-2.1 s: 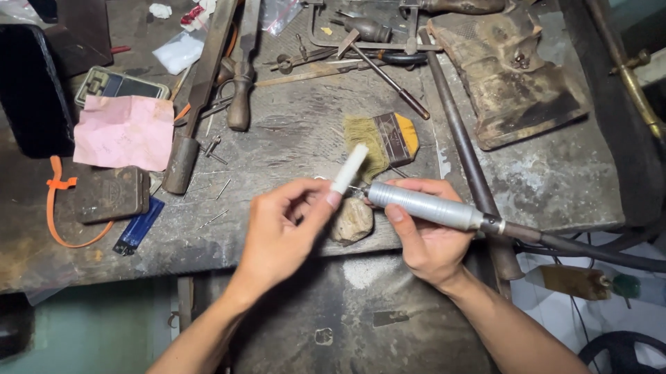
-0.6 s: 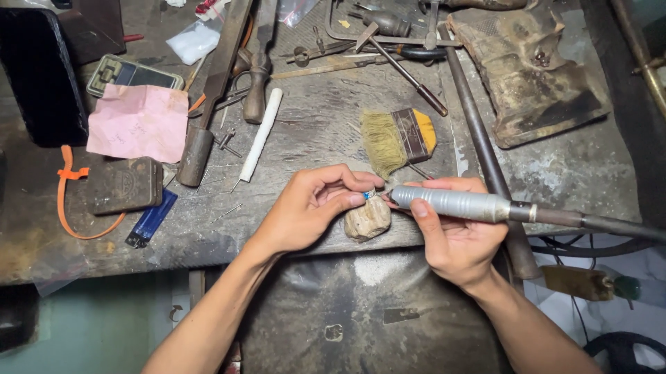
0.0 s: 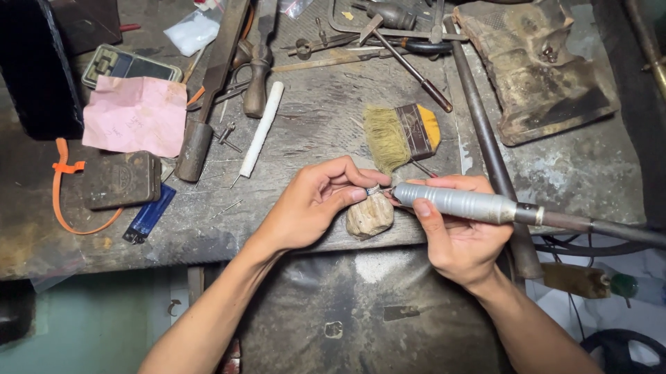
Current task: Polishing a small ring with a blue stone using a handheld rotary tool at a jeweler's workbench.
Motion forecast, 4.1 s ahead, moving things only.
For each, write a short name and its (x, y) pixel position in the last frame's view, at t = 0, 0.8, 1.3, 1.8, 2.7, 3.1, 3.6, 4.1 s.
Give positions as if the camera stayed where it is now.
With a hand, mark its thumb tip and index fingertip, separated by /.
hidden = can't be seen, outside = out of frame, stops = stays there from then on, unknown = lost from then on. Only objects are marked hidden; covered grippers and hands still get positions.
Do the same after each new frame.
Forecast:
silver rotary tool handpiece: (456, 204) (453, 201) (453, 201) (452, 203) (451, 203) (450, 200) (451, 200) (467, 196)
right hand: (420, 201)/(435, 184) (414, 203)/(430, 183) (413, 203)/(430, 183) (413, 204)/(430, 186) (405, 205)/(424, 187) (405, 203)/(422, 186) (405, 203)/(420, 184) (424, 196)/(446, 174)

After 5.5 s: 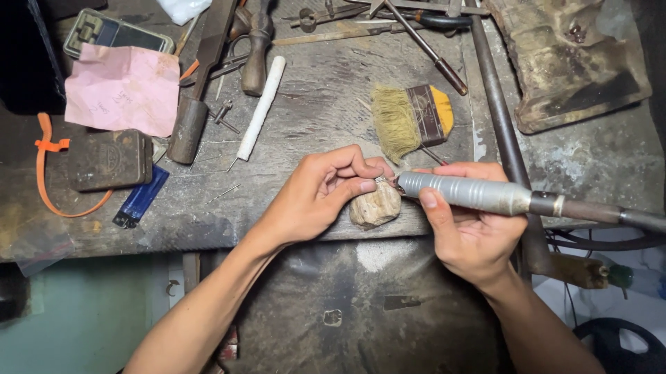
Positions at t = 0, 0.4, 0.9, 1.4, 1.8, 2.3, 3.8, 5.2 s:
silver rotary tool handpiece: (465, 193) (460, 190) (457, 190) (466, 192) (463, 187) (456, 186) (458, 194) (487, 200)
silver ring with blue stone: (380, 181) (380, 181) (381, 180) (383, 180) (382, 180) (382, 180) (379, 181) (344, 160)
left hand: (373, 181)/(358, 189) (375, 181)/(365, 188) (373, 180)/(362, 190) (375, 178)/(362, 189) (374, 179)/(373, 186) (371, 179)/(365, 189) (371, 181)/(361, 188) (294, 129)/(281, 109)
right hand: (426, 190)/(443, 174) (415, 188)/(431, 171) (409, 190)/(425, 171) (423, 189)/(439, 172) (419, 187)/(435, 169) (405, 188)/(421, 170) (406, 193)/(419, 175) (432, 192)/(454, 166)

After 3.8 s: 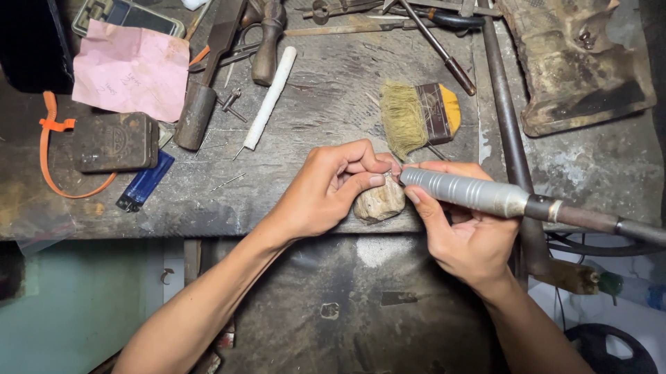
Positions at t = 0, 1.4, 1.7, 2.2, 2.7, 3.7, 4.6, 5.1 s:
silver rotary tool handpiece: (465, 191) (494, 198) (482, 202) (474, 214) (502, 200) (478, 195) (474, 189) (473, 189)
white wax stick: (271, 98) (271, 98) (268, 101) (377, 169) (333, 116) (328, 128) stops
silver ring with blue stone: (388, 176) (354, 152) (354, 152) (354, 152) (354, 152) (391, 175) stops
left hand: (379, 175)/(369, 182) (306, 120)/(294, 99) (263, 117)/(258, 92) (364, 190)/(367, 165) (332, 150)/(339, 125) (382, 178)/(381, 181) (382, 175)/(371, 182) (384, 175)/(370, 181)
right hand: (414, 189)/(428, 172) (440, 188)/(463, 164) (433, 193)/(448, 170) (426, 203)/(437, 176) (454, 193)/(466, 171) (437, 190)/(452, 176) (419, 185)/(436, 171) (418, 185)/(436, 170)

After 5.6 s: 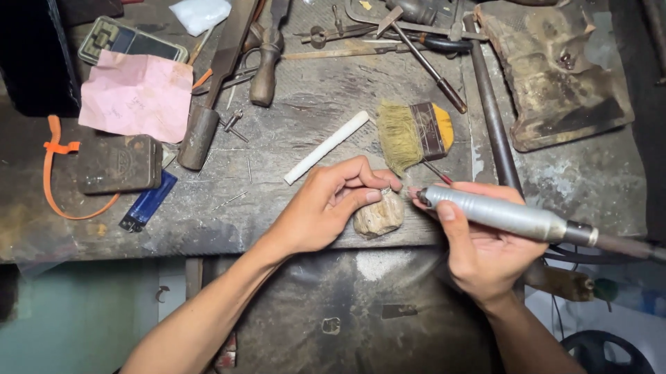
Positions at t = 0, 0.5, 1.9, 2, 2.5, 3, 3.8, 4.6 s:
silver rotary tool handpiece: (494, 213) (480, 212) (479, 213) (478, 212) (494, 204) (481, 205) (475, 212) (472, 208)
white wax stick: (327, 148) (327, 148) (382, 182) (380, 183) (332, 150) (288, 119) stops
silver ring with blue stone: (385, 191) (382, 189) hidden hidden (368, 185) (389, 192) stops
left hand: (378, 191)/(375, 194) (376, 196)/(371, 186) (376, 193)/(382, 175) (377, 194)/(382, 177) (329, 162)/(330, 135) (382, 194)/(394, 176) (385, 193)/(376, 201) (386, 195)/(371, 200)
right hand: (444, 203)/(462, 187) (434, 204)/(454, 186) (439, 205)/(453, 186) (437, 206)/(453, 186) (456, 200)/(468, 176) (440, 202)/(453, 183) (432, 207)/(451, 189) (430, 205)/(446, 188)

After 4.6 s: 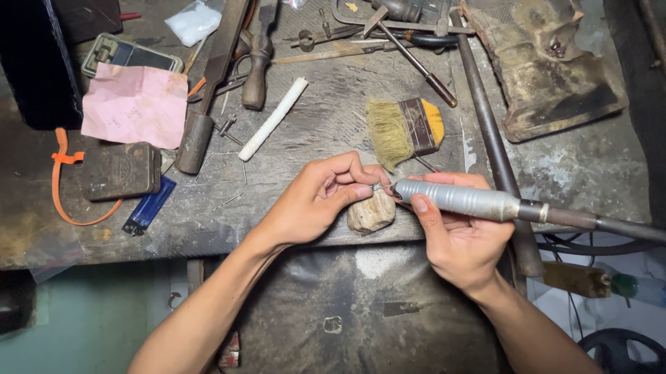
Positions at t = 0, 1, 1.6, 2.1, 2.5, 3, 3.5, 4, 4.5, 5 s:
silver rotary tool handpiece: (458, 198) (458, 197) (458, 198) (457, 199) (456, 199) (457, 199) (476, 196) (456, 205) stops
left hand: (372, 188)/(357, 194) (374, 188)/(365, 193) (372, 186)/(359, 193) (373, 186)/(358, 194) (373, 187)/(361, 195) (374, 188)/(366, 194) (374, 186)/(379, 185) (371, 187)/(367, 187) (372, 187)/(366, 188) (372, 187)/(363, 192)
right hand: (417, 197)/(432, 180) (412, 196)/(427, 179) (409, 198)/(425, 182) (408, 199)/(424, 182) (406, 196)/(422, 181) (410, 195)/(425, 180) (439, 191)/(450, 172) (419, 201)/(431, 184) stops

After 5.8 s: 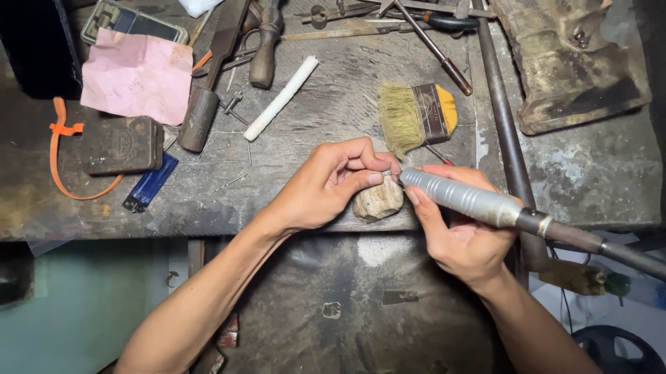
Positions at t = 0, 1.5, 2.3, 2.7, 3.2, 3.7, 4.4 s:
silver rotary tool handpiece: (461, 196) (475, 193) (470, 194) (459, 199) (480, 189) (482, 186) (472, 189)
white wax stick: (281, 99) (281, 99) (329, 115) (377, 163) (328, 118) stops
silver ring with blue stone: (386, 175) (366, 151) (357, 152) (357, 152) (357, 152) (383, 170) (388, 172)
left hand: (380, 173)/(376, 180) (359, 157)/(362, 159) (321, 133)/(325, 123) (367, 180)/(374, 175) (323, 138)/(326, 114) (374, 171)/(391, 158) (385, 172)/(372, 180)
right hand: (413, 190)/(432, 178) (431, 187)/(450, 167) (425, 191)/(441, 165) (418, 195)/(426, 172) (445, 188)/(453, 162) (442, 180)/(450, 163) (435, 183)/(448, 168)

